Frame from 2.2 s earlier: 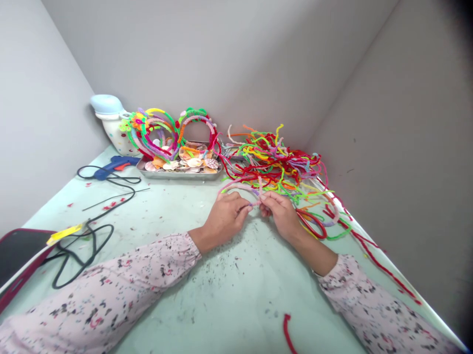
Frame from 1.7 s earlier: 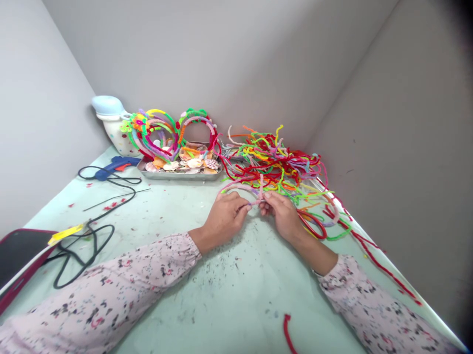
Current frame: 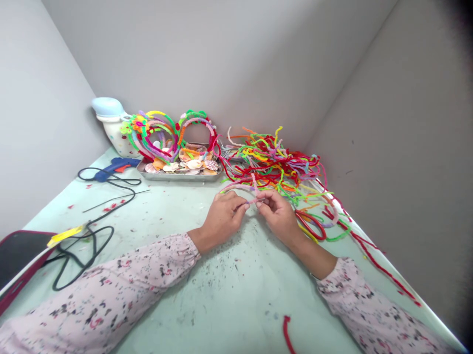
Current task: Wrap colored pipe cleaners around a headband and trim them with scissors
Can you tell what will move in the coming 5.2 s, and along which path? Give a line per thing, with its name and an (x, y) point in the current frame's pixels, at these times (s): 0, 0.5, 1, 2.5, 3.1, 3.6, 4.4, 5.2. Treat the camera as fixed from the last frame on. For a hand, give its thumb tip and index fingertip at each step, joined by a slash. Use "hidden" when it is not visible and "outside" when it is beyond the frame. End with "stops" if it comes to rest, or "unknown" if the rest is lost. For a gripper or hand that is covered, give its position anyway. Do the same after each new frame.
light pink pipe cleaner: (256, 191) (255, 192) (254, 198) (258, 204) (257, 207) (254, 207) (254, 210) (258, 211)
right hand: (257, 204)/(257, 198) (258, 203)/(257, 197) (257, 203)/(257, 199) (260, 200)/(257, 200) (261, 199)/(258, 203) (259, 201)/(256, 204) (258, 200)/(256, 209) (258, 200)/(258, 212)

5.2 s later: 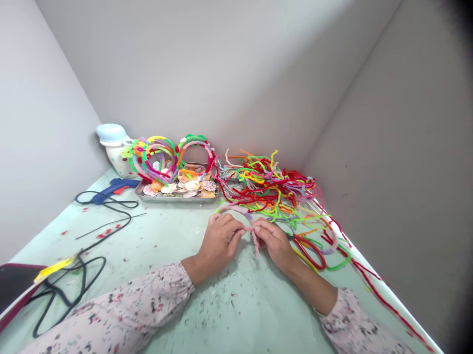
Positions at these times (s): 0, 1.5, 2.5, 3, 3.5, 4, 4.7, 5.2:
light pink pipe cleaner: (255, 238) (250, 240) (248, 240) (249, 234) (249, 234) (247, 235) stops
right hand: (255, 226)/(255, 239) (251, 228)/(252, 242) (248, 232)/(247, 230) (249, 231)/(248, 229) (248, 232)/(247, 228) (249, 234)/(247, 229) (249, 232)/(248, 234) (252, 232)/(250, 232)

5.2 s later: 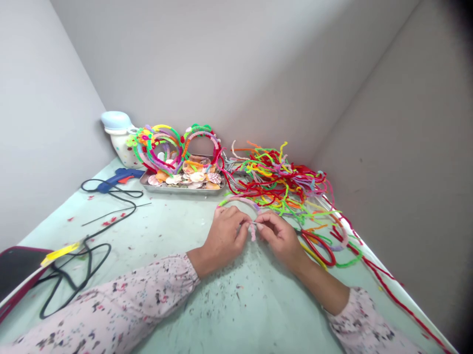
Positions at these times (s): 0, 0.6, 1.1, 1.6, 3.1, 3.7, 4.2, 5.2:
light pink pipe cleaner: (253, 230) (253, 230) (253, 229) (255, 219) stops

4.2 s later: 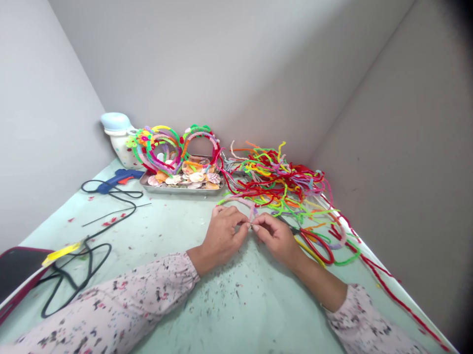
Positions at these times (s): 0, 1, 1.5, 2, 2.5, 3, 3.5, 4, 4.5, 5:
right hand: (255, 226)/(253, 230) (256, 224)/(256, 227) (256, 224)/(257, 228) (257, 222)/(257, 229) (256, 222)/(256, 228) (255, 224)/(255, 229) (254, 224)/(254, 226) (254, 224)/(254, 226) (256, 223)/(255, 228) (259, 220)/(261, 215)

